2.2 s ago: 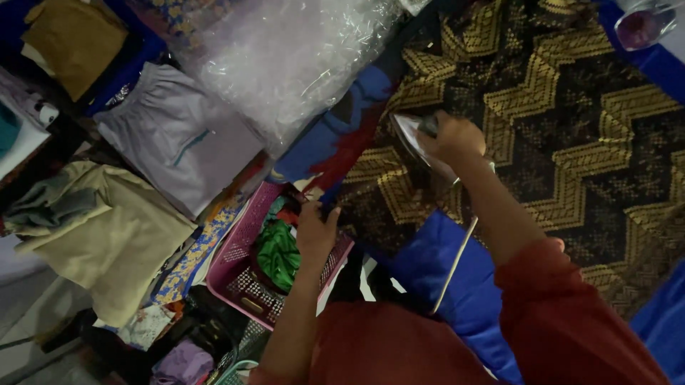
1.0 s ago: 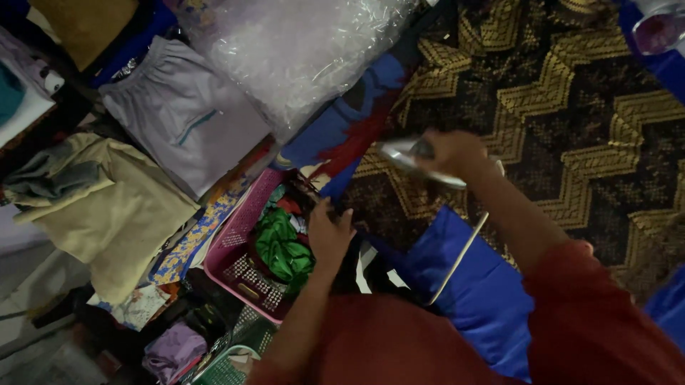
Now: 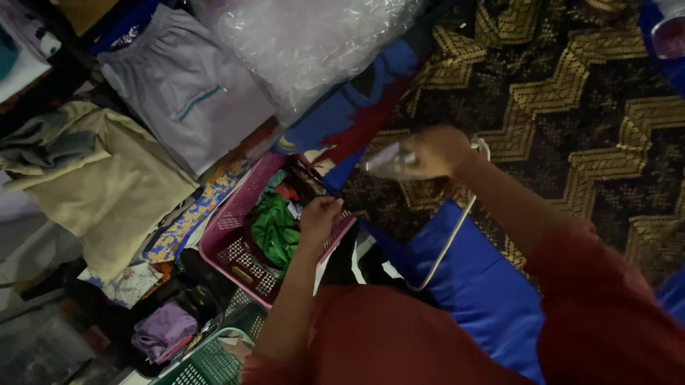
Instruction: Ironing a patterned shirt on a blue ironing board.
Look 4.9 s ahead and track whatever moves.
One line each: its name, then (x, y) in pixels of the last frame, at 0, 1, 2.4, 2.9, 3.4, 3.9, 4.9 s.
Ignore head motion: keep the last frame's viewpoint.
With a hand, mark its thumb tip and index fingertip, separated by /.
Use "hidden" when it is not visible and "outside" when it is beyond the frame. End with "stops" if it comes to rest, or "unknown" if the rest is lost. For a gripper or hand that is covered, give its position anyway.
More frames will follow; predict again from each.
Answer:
corded clothes iron: (412, 159) (413, 189) (420, 162) (425, 169) (453, 116) (472, 105) (457, 127)
black and gold zigzag patterned shirt: (557, 118) (552, 117) (555, 117) (564, 114) (595, 95) stops
left hand: (339, 200)/(336, 202) (334, 199)/(335, 201) (333, 197)/(331, 199) (334, 198)/(331, 200) (379, 175)/(370, 158) (402, 176)/(392, 144) (402, 175)/(392, 144)
right hand: (399, 172)/(407, 152) (409, 212)/(397, 189) (411, 177)/(410, 156) (417, 180)/(420, 159) (439, 107)/(454, 96) (456, 92)/(478, 77) (444, 126)/(459, 110)

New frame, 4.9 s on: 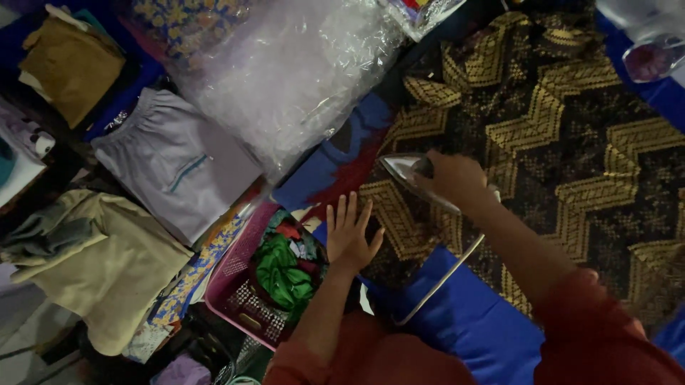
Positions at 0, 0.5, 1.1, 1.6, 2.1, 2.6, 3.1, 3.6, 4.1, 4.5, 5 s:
corded clothes iron: (428, 180) (442, 141) (440, 142) (428, 201) (437, 150) (565, 268) (453, 198) (406, 220) (403, 221) (441, 162) (548, 303)
left hand: (383, 231)/(369, 201) (383, 230)/(370, 199) (384, 231)/(370, 201) (382, 232)/(368, 201) (385, 234)/(371, 203) (379, 236)/(365, 206) (371, 236)/(352, 204) (341, 242)/(329, 213) (343, 244)/(334, 210) (351, 238)/(341, 209) (422, 225)/(415, 189)
right hand: (415, 181)/(429, 162) (429, 130)/(450, 118) (429, 129)/(454, 123) (417, 201)/(435, 186) (428, 136)/(457, 131) (568, 251)/(580, 258) (436, 187)/(466, 186) (398, 244)/(393, 217) (397, 247)/(389, 221) (430, 154)/(460, 141) (541, 291)/(561, 292)

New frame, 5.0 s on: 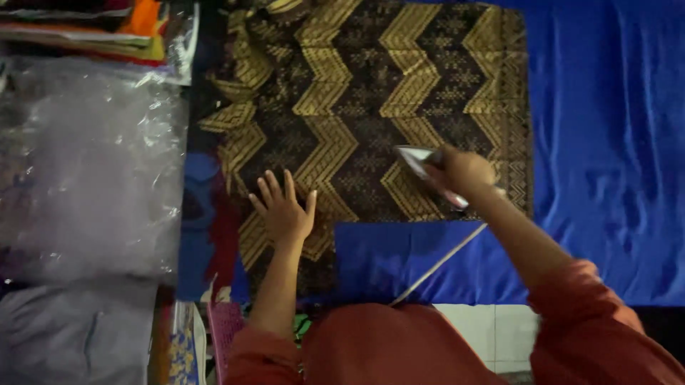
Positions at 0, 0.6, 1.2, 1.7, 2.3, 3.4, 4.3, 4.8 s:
corded clothes iron: (439, 173) (366, 207) (517, 194) (332, 155) (360, 143) (392, 164) (536, 171) (603, 148)
left hand: (314, 192)/(287, 170) (313, 190)/(288, 167) (314, 191)/(288, 169) (310, 190)/(284, 168) (305, 189)/(278, 167) (300, 189)/(270, 168) (300, 186)/(273, 165) (297, 180)/(271, 159)
right hand: (426, 169)/(442, 158) (347, 210)/(369, 198) (505, 184)/(525, 183) (315, 158)/(329, 122) (341, 141)/(363, 130) (367, 169)/(389, 154) (534, 150)/(558, 163) (602, 160)/(620, 156)

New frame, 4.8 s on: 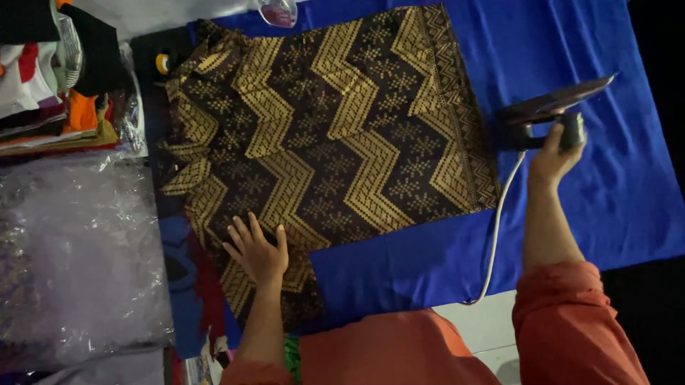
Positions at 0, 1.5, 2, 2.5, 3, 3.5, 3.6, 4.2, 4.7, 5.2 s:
corded clothes iron: (551, 113) (569, 87) (569, 87) (569, 87) (569, 87) (569, 87) (569, 87) (569, 87) (519, 65) (372, 169)
black and gold zigzag patterned shirt: (330, 141) (337, 144) (340, 139) (344, 135) (345, 179) (354, 207) (354, 211) (354, 218) stops
left hand: (280, 226)/(250, 213) (233, 239)/(194, 243) (228, 234)/(219, 241) (225, 240)/(212, 247) (225, 298)/(224, 296) (247, 334)/(238, 334) (249, 336)/(232, 335) (303, 235)/(278, 215) (323, 214)/(304, 188) (320, 214)/(301, 191)
right hand: (558, 123)/(574, 115) (477, 169)/(512, 160) (491, 161)/(495, 159) (511, 160)/(508, 157) (511, 214)/(502, 212) (523, 246)/(520, 237) (521, 252)/(518, 243) (537, 138)/(588, 136) (527, 69)/(552, 59) (353, 181)/(369, 169)

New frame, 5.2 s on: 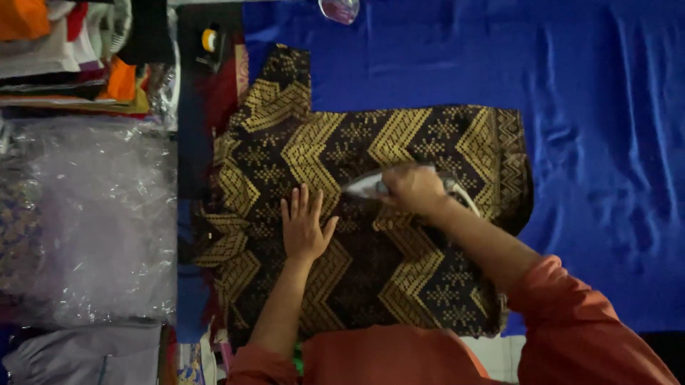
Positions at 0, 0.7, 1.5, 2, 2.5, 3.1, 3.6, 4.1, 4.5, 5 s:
corded clothes iron: (396, 185) (445, 178) (490, 147) (490, 147) (490, 147) (483, 150) (380, 168) (517, 152) (414, 170) (414, 152)
left hand: (335, 217)/(321, 191) (333, 217)/(319, 190) (341, 215)/(325, 189) (487, 345)/(510, 322) (456, 304)/(468, 305) (453, 340)/(455, 328) (412, 283)/(417, 291) (336, 218)/(318, 190) stops
right hand: (375, 193)/(392, 184) (418, 187)/(444, 179) (517, 274)/(517, 273) (520, 323)/(508, 333) (480, 331)/(470, 316) (474, 143)/(494, 128) (363, 165)/(385, 158) (516, 130)/(543, 143) (398, 176)/(401, 166) (407, 148)/(407, 137)

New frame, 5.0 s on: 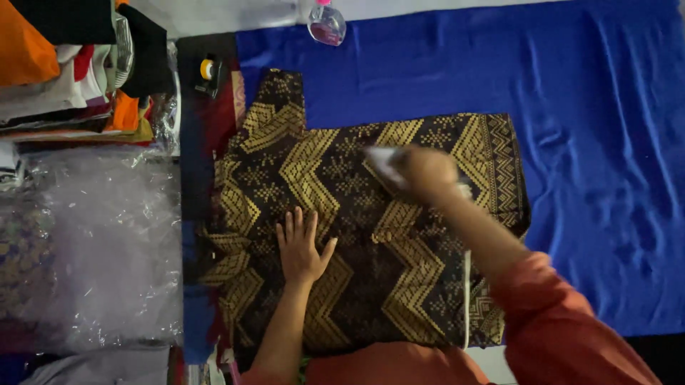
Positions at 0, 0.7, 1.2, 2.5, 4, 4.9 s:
corded clothes iron: (409, 171) (381, 158) (497, 150) (331, 177) (437, 151) (389, 193)
left hand: (333, 237)/(313, 211) (338, 153)/(329, 129) (334, 157)/(326, 134) (294, 208)/(275, 188) stops
right hand: (402, 168)/(402, 158) (367, 154)/(388, 136) (492, 134)/(517, 141) (311, 193)/(323, 173) (424, 141)/(430, 135) (368, 205)/(386, 195)

